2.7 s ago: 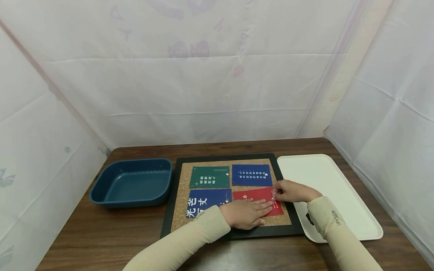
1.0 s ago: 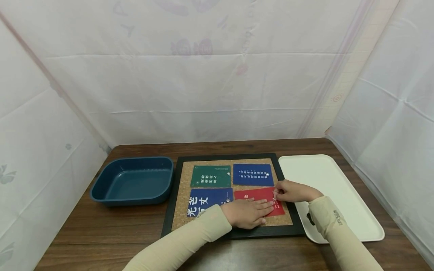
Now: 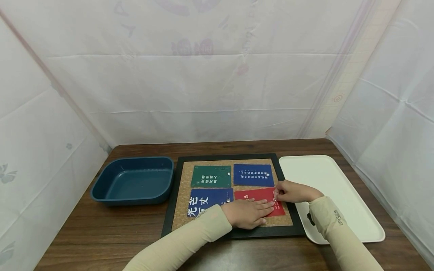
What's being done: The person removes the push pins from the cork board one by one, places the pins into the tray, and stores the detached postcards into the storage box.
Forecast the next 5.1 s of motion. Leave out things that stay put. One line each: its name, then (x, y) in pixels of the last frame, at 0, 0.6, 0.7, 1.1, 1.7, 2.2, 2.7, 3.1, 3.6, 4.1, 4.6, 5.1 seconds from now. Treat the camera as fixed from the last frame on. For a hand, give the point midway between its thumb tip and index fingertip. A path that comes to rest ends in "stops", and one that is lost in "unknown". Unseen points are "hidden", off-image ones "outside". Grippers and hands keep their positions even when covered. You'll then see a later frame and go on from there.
small metal push pin: (275, 198) (275, 198) (275, 198) (276, 198) (276, 197) (278, 197) (281, 196) (287, 192) (295, 190) (303, 188) (309, 188) (315, 189)
right hand: (272, 200) (272, 200) (272, 200) (272, 200) (272, 198) (273, 197) (278, 195) (284, 192) (292, 191) (300, 189) (307, 189) (314, 191)

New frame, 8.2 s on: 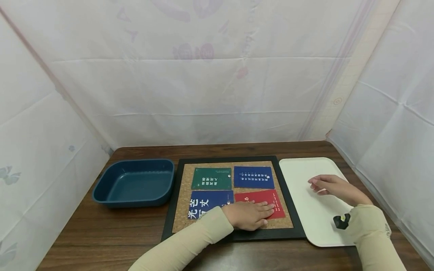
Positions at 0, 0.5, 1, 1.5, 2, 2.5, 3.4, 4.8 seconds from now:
right hand: (307, 184) (296, 180) (286, 181) (279, 187) (276, 190) (277, 189) (275, 190) (272, 200)

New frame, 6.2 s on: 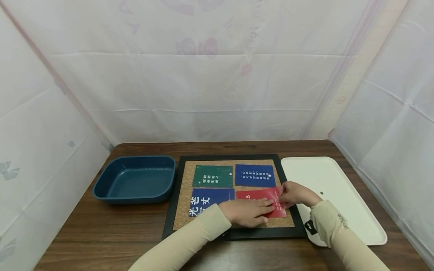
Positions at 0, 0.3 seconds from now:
left hand: (267, 217) (263, 207)

